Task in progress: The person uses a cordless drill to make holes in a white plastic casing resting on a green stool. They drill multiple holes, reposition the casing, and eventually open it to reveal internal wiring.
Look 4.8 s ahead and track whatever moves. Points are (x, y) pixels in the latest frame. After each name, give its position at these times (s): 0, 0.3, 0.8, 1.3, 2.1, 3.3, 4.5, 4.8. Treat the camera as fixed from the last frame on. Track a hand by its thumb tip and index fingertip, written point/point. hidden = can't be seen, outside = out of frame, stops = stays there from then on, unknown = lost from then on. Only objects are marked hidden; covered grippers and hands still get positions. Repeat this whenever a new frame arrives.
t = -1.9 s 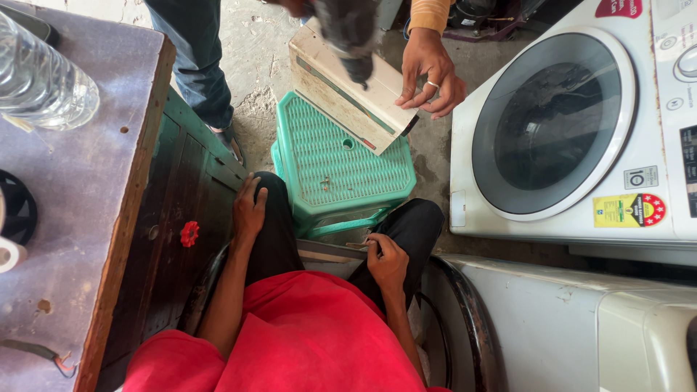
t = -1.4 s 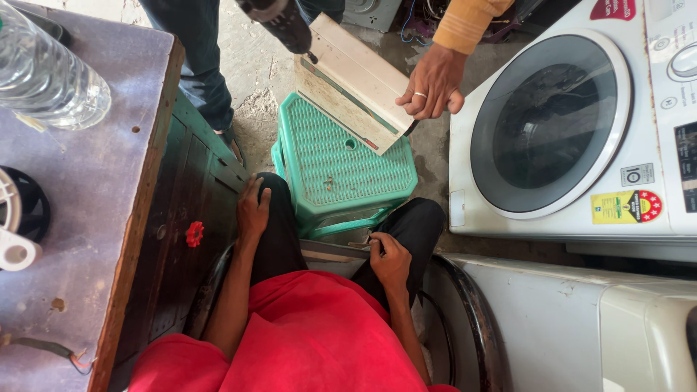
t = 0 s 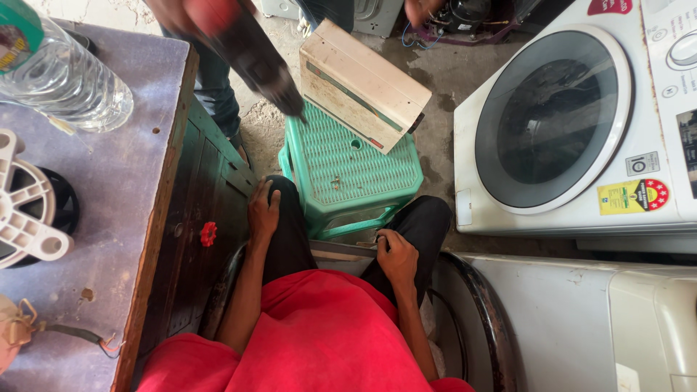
red and black cordless drill: (242, 46) (242, 46) (319, 156) (406, 291) (387, 307) (373, 301) stops
left hand: (276, 191)/(269, 180) (276, 190)/(269, 179) (277, 187)/(270, 176) (276, 189)/(270, 178) (275, 191)/(269, 180) (276, 192)/(269, 180) (290, 189)/(286, 175) (341, 181)/(341, 168)
right hand: (383, 236)/(381, 231) (370, 226)/(379, 207) (308, 198)/(310, 173) (423, 312)/(407, 327) (395, 326)/(405, 316) (415, 170)/(423, 161) (357, 178)/(357, 176) (354, 176)/(353, 175)

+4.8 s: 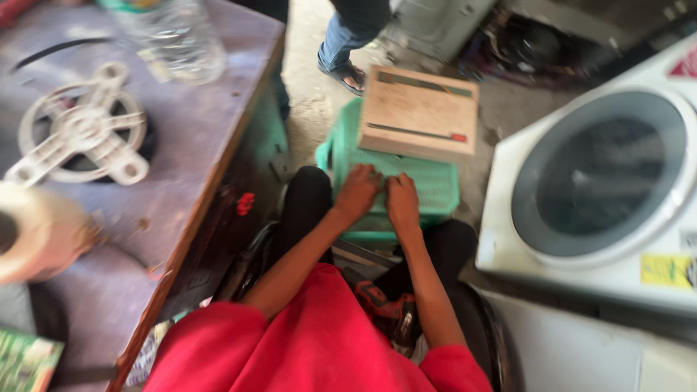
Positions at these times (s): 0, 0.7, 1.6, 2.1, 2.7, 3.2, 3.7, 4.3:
small bunch of screws: hidden hidden (334, 184) hidden hidden hidden hidden (140, 176)
left hand: (376, 187)/(379, 175) (374, 191)/(376, 186) (335, 172)/(339, 167) (290, 187)/(306, 168) (146, 147)/(136, 129) (166, 172)/(154, 155) (157, 166)/(136, 145) (372, 135)/(355, 116)
right hand: (390, 185)/(389, 184) (392, 193)/(391, 187) (374, 187)/(375, 184) (375, 191)/(380, 188) (346, 181)/(352, 176) (165, 143)/(163, 135) (193, 167)/(176, 141) (468, 143)/(469, 148)

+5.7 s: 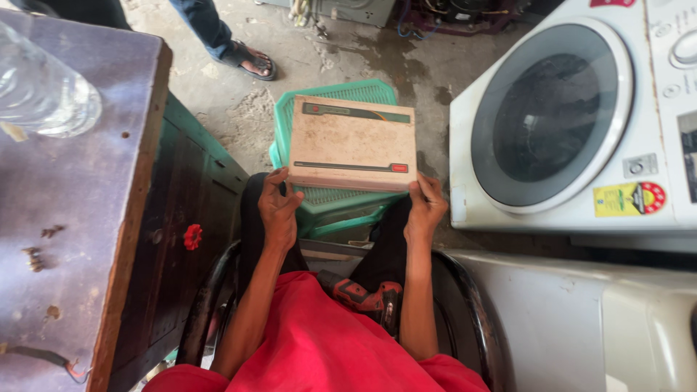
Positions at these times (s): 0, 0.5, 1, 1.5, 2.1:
beige casing cover: (353, 142) (364, 119) (386, 96) (399, 105) (418, 113)
left hand: (304, 193)/(289, 171) (300, 129)/(290, 118) (320, 85)/(303, 53) (362, 92)/(354, 58) (430, 141)/(449, 124)
right hand: (411, 180)/(417, 170) (439, 131)/(437, 124) (466, 98)/(460, 98) (471, 134)/(469, 134) (412, 188)/(433, 179)

